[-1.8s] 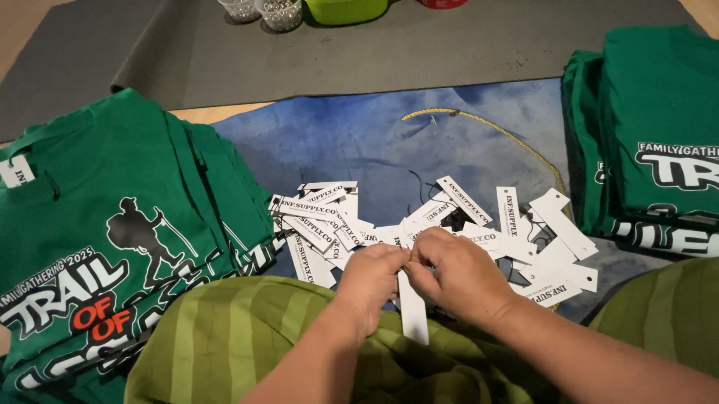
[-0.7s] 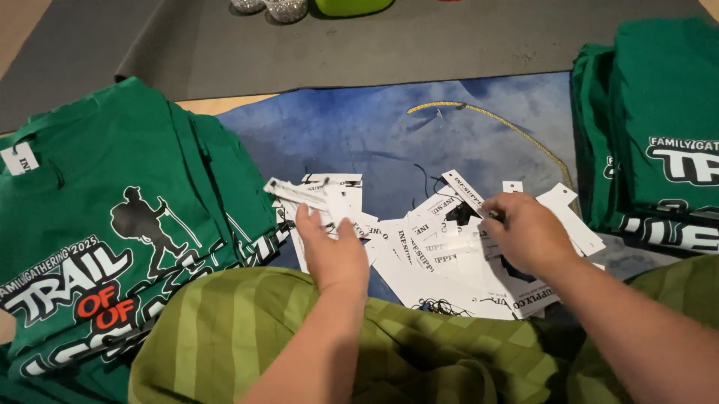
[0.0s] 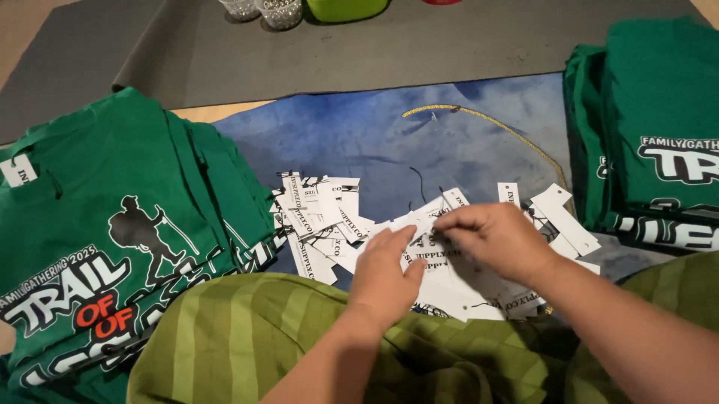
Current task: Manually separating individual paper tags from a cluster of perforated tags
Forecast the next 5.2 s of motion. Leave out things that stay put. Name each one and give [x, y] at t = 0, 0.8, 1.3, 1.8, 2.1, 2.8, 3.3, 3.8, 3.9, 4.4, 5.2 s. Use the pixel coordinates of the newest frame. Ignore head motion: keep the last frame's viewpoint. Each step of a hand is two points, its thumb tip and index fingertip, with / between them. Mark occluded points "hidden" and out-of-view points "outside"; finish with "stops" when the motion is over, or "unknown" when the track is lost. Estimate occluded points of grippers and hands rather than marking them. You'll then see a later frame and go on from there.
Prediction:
white paper tag: hidden hidden hidden hidden hidden hidden hidden hidden [420, 224] [415, 248] [406, 255]
left hand: [417, 260]/[411, 229] [423, 265]/[418, 279] [390, 249]/[396, 257] [422, 265]/[426, 266] [401, 265]/[416, 270] [412, 255]/[414, 264] [411, 283]/[410, 261] [407, 249]/[414, 244] [403, 240]/[404, 208] [411, 246]/[405, 244] [396, 242]/[401, 239]
right hand: [449, 231]/[437, 226] [444, 246]/[430, 245] [483, 211]/[477, 206] [437, 244]/[426, 210] [407, 258]/[403, 256] [423, 259]/[415, 256] [451, 254]/[455, 262] [435, 265]/[441, 267] [426, 277]/[429, 279] [428, 274]/[437, 275] [421, 249]/[425, 251]

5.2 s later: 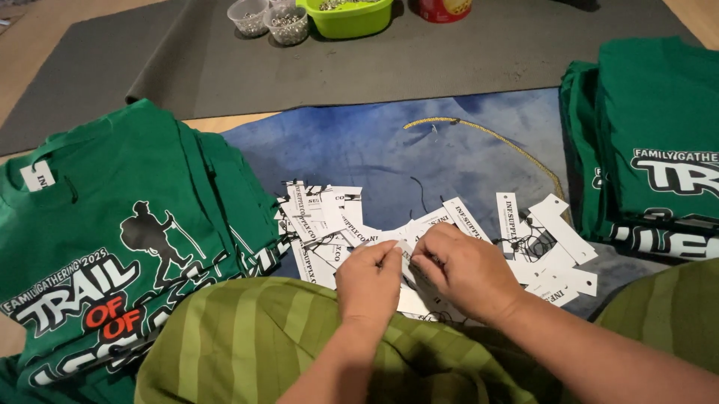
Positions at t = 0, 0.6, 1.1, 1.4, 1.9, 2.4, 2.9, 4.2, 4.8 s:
white paper tag: [407, 265] [415, 264] [430, 294] [436, 285] [443, 304] [428, 292] [423, 292] [422, 281] [411, 290]
short black string: hidden hidden hidden hidden hidden [432, 255] hidden [420, 249] [412, 256]
left hand: [398, 252]/[402, 249] [406, 260]/[416, 254] [411, 269]/[420, 277] [438, 270]/[414, 241] [433, 271]/[437, 253] [409, 263]/[416, 252] [397, 261]/[405, 251] [412, 253]/[414, 245] [403, 257]/[412, 249]
right hand: [421, 259]/[426, 261] [421, 258]/[426, 264] [412, 262]/[414, 279] [422, 254]/[425, 264] [423, 250]/[425, 255] [438, 250]/[442, 261] [488, 233]/[486, 225] [428, 250]/[436, 261] [420, 259]/[427, 266]

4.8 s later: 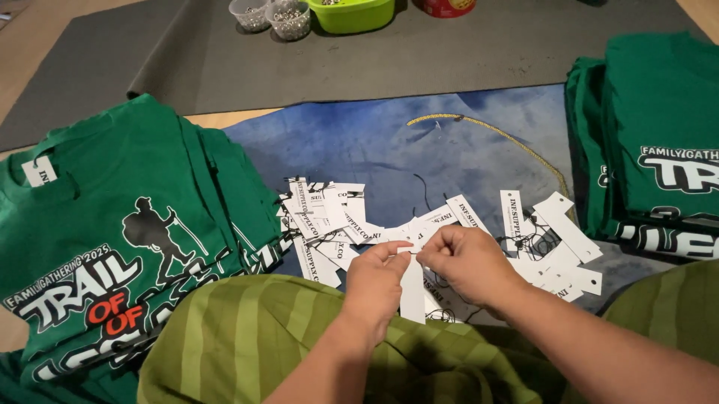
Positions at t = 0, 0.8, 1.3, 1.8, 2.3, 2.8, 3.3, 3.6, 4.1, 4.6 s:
white paper tag: [412, 287] [412, 292] [420, 291] [427, 295] [426, 296] [431, 300] [433, 301] [430, 296] [433, 272] [438, 262]
short black string: [413, 254] [411, 256] [411, 256] [411, 256] [404, 255] hidden hidden hidden [420, 248] [422, 239]
left hand: [405, 254]/[413, 246] [406, 251]/[409, 250] [422, 248]/[417, 242] [404, 254]/[410, 253] [410, 256]/[401, 252] [409, 250]/[415, 249] [414, 258]/[414, 258] [414, 255]/[416, 258] [429, 259]/[434, 257] [411, 269]/[413, 265]
right hand: [422, 256]/[429, 264] [416, 261]/[422, 265] [422, 260]/[420, 263] [416, 258]/[424, 257] [417, 253]/[423, 266] [413, 259]/[412, 273] [421, 261]/[420, 273] [423, 266]/[424, 274] [422, 238]/[424, 248] [444, 216]/[438, 222]

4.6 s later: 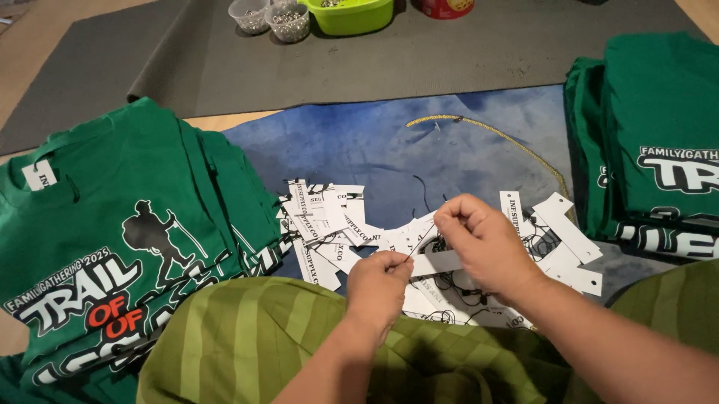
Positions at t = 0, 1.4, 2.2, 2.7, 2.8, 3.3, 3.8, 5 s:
white paper tag: [438, 263] [425, 297] [418, 305] [411, 295] [411, 291] [397, 303] [414, 302] [411, 305]
short black string: [421, 240] [417, 256] [412, 255] [408, 254] [406, 251] hidden hidden hidden
left hand: [411, 270]/[413, 266] [411, 258]/[417, 260] [418, 248]/[426, 248] [405, 249]/[405, 248] [401, 251]/[393, 247] [409, 250]/[415, 256] [400, 250]/[401, 247] [401, 244]/[408, 268]
right hand: [444, 217]/[437, 223] [428, 262]/[422, 259] [416, 265]/[436, 276] [414, 254]/[422, 266] [417, 253]/[424, 265] [407, 263]/[419, 276] [405, 258]/[417, 270] [404, 256]/[420, 271]

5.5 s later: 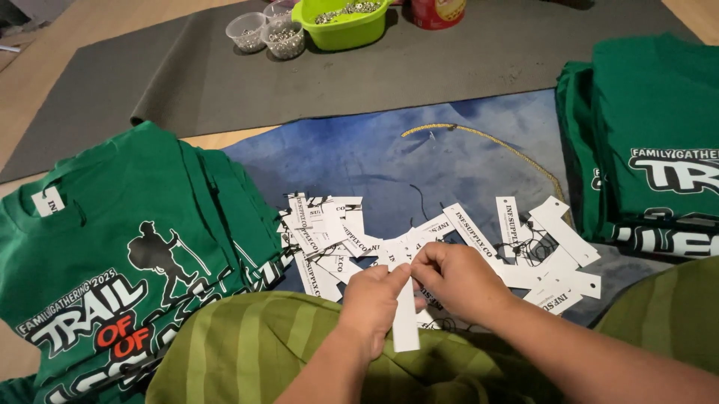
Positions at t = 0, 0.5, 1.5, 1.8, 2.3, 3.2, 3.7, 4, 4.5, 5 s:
white paper tag: [406, 313] [411, 327] [400, 325] [396, 305] [399, 310] [398, 325] [397, 318] [397, 327] [400, 326] [407, 316]
left hand: [409, 266]/[412, 278] [414, 257]/[420, 265] [420, 280]/[412, 271] [390, 270]/[377, 260] [402, 274]/[395, 265] [399, 285]/[412, 286] [399, 264]/[406, 270] [417, 279]/[407, 295] [409, 276]/[411, 288] [404, 266]/[406, 266]
right hand: [417, 267]/[419, 285] [417, 269]/[416, 278] [419, 260]/[430, 271] [413, 272]/[423, 281] [419, 280]/[405, 269] [415, 279]/[410, 278] [415, 283]/[413, 287] [421, 275]/[419, 280] [420, 273]/[407, 265] [409, 273]/[425, 275]

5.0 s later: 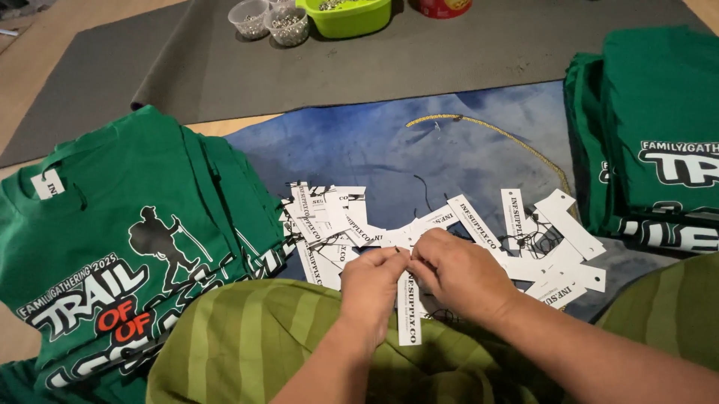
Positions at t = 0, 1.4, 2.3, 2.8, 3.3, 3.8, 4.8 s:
white paper tag: [409, 306] [351, 209] stops
white paper tag: [474, 224] [468, 208] [405, 281] [400, 300] [411, 299] [410, 306] [344, 250]
white paper tag: [522, 268] [522, 268] [522, 268] [522, 268] [522, 268] [522, 268] [468, 284]
left hand: [407, 256]/[409, 257] [399, 255]/[385, 238] [405, 271]/[413, 250] [409, 257]/[412, 261] [411, 266]/[426, 272] [401, 261]/[413, 270] [333, 248]/[335, 242]
right hand: [412, 264]/[428, 266] [477, 228]/[486, 232] [440, 292]/[442, 291] [420, 258]/[427, 269] [428, 258]/[438, 272] [421, 268]/[427, 271] [449, 260]/[445, 255]

